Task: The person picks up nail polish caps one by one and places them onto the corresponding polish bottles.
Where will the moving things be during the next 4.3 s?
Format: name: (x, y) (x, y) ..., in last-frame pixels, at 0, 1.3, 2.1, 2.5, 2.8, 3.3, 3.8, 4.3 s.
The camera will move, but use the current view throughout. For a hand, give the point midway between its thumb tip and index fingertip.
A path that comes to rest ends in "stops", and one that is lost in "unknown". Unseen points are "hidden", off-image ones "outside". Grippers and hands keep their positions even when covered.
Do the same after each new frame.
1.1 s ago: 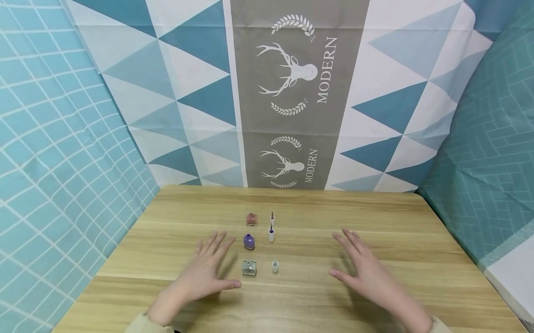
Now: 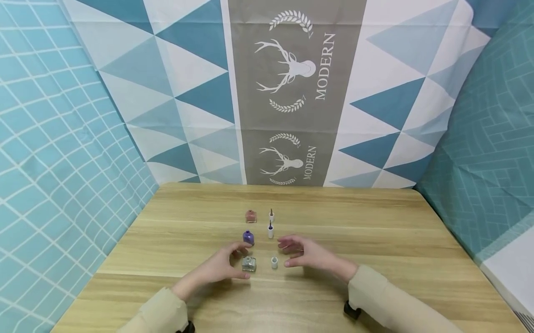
clear glass nail polish bottle: (249, 265) (250, 263) (251, 256) (254, 247) (259, 241) (271, 235) (285, 236) (294, 240)
white nail polish cap with clear brush: (275, 263) (276, 262) (301, 248) (315, 230) (319, 221) (329, 212) (331, 210) (326, 218)
left hand: (245, 264) (246, 269) (248, 262) (253, 253) (256, 245) (269, 240) (283, 240) (293, 243)
right hand: (277, 254) (269, 267) (294, 252) (308, 234) (313, 227) (323, 217) (327, 214) (322, 221)

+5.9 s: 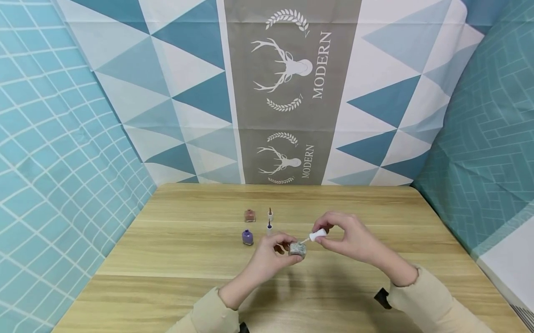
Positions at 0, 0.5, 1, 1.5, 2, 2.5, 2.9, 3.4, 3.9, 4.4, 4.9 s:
white nail polish cap with clear brush: (317, 235) (316, 237) (314, 239) (311, 238) (309, 236) (308, 234) stops
right hand: (311, 239) (309, 240) (308, 242) (304, 240) (302, 238) (300, 239) (300, 240) (298, 234) stops

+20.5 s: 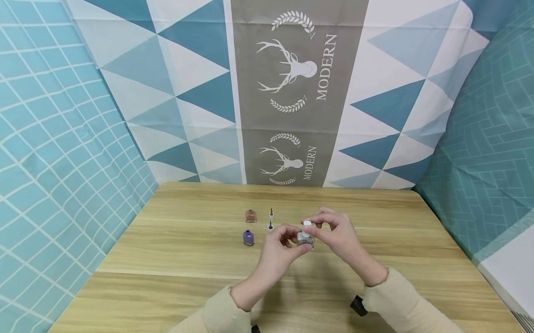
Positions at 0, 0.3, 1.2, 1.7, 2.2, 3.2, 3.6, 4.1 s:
clear glass nail polish bottle: (305, 238) (305, 237) (322, 217) (330, 212) (333, 213) (334, 219) stops
white nail polish cap with clear brush: (307, 226) (306, 225) (325, 205) (336, 201) (337, 203) (337, 209) stops
left hand: (304, 241) (303, 240) (269, 229) (247, 230) (242, 235) (241, 242) stops
right hand: (301, 228) (300, 226) (318, 205) (329, 201) (331, 201) (333, 208) stops

